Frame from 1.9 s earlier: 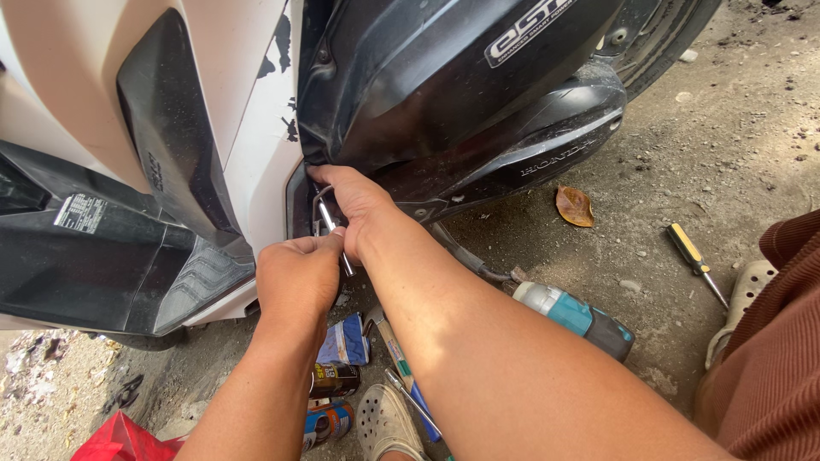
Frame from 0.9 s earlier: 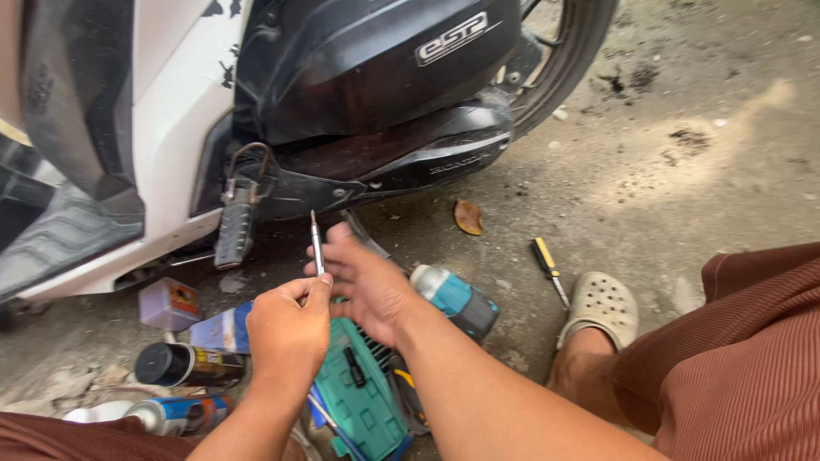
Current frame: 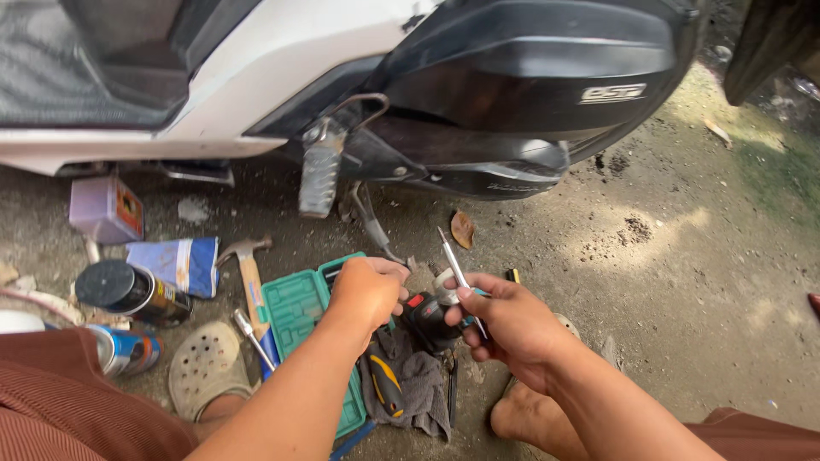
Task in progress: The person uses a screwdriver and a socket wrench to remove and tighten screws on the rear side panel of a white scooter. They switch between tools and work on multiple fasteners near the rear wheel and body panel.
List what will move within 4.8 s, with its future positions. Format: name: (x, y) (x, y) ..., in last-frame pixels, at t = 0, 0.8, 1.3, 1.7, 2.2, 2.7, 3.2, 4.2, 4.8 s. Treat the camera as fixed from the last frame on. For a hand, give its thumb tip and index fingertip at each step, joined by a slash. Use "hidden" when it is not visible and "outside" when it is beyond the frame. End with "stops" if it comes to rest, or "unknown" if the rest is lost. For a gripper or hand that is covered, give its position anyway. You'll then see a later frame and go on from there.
silver screwdriver shaft with bit: (461, 282) (410, 314) (402, 307) (398, 300) (456, 265) (520, 165) (507, 66) (442, 81) (439, 94)
left hand: (397, 277)/(403, 279) (364, 307)/(368, 304) (314, 330)/(305, 324) (323, 324)/(315, 317) (410, 216)/(421, 210) (456, 88)/(474, 85) outside (397, 31)/(398, 34) (387, 47)/(395, 43)
right hand: (463, 291)/(448, 292) (406, 327)/(404, 326) (394, 314)/(395, 321) (393, 309)/(391, 313) (471, 304)/(464, 294) (564, 212)/(536, 228) (553, 102)/(529, 104) (492, 110)/(465, 114) (486, 96)/(464, 90)

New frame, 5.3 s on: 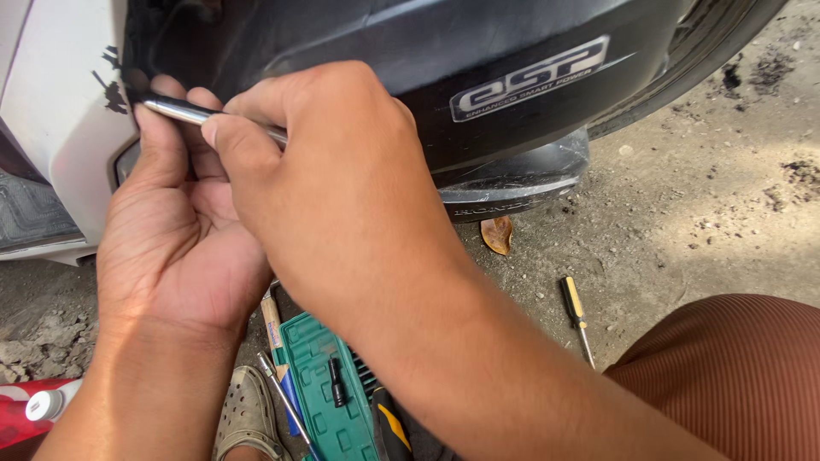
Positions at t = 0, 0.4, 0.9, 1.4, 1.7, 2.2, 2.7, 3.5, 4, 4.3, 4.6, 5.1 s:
silver screwdriver shaft with bit: (199, 117) (189, 107) (217, 125) (209, 106) (225, 105) (234, 86) (196, 42) (226, 54) (207, 58) (198, 53) (213, 57) (198, 58)
left hand: (140, 107)/(163, 88) (154, 115)/(157, 72) (159, 103)/(189, 77) (163, 108)/(187, 85) (198, 86)/(215, 81) (193, 84)/(202, 59) (163, 65)/(188, 41) (185, 79)/(182, 52) (165, 70)/(168, 41) (171, 64)/(181, 61) (179, 68)/(186, 55) (152, 56)/(168, 45)
right hand: (234, 141)/(236, 145) (191, 81)/(213, 163) (158, 178)/(204, 146) (163, 97)/(232, 150) (128, 130)/(204, 127) (170, 41)/(242, 139) outside/(252, 105) outside/(264, 102) (187, 22)/(258, 126) (137, 77)/(239, 128) (143, 83)/(183, 82) (124, 13)/(213, 125)

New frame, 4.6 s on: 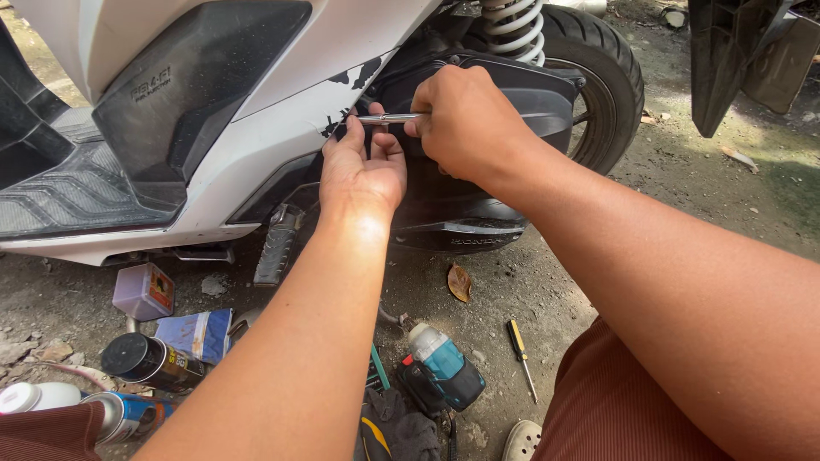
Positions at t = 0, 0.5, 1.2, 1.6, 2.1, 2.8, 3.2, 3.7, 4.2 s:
silver screwdriver shaft with bit: (392, 118) (383, 117) (390, 148) (406, 201) (341, 263) (339, 196) (371, 199) (377, 186) (413, 177)
grey and yellow screwdriver handle: (374, 439) (374, 439) (374, 439) (374, 439) (380, 398) (488, 255) (516, 275) (534, 295) (622, 325)
left hand: (342, 121)/(336, 116) (337, 112)/(331, 110) (350, 131)/(344, 122) (398, 184)/(392, 155) (335, 239)/(338, 226) (319, 181)/(336, 178) (352, 184)/(358, 177) (364, 162)/(389, 168) (406, 151)/(425, 166)
right hand: (405, 119)/(414, 122) (399, 95)/(415, 140) (403, 114)/(406, 192) (389, 400)/(397, 404) (382, 408)/(413, 390) (490, 260)/(497, 231) (493, 279)/(505, 231) (471, 263)/(479, 221) (531, 216)/(495, 269)

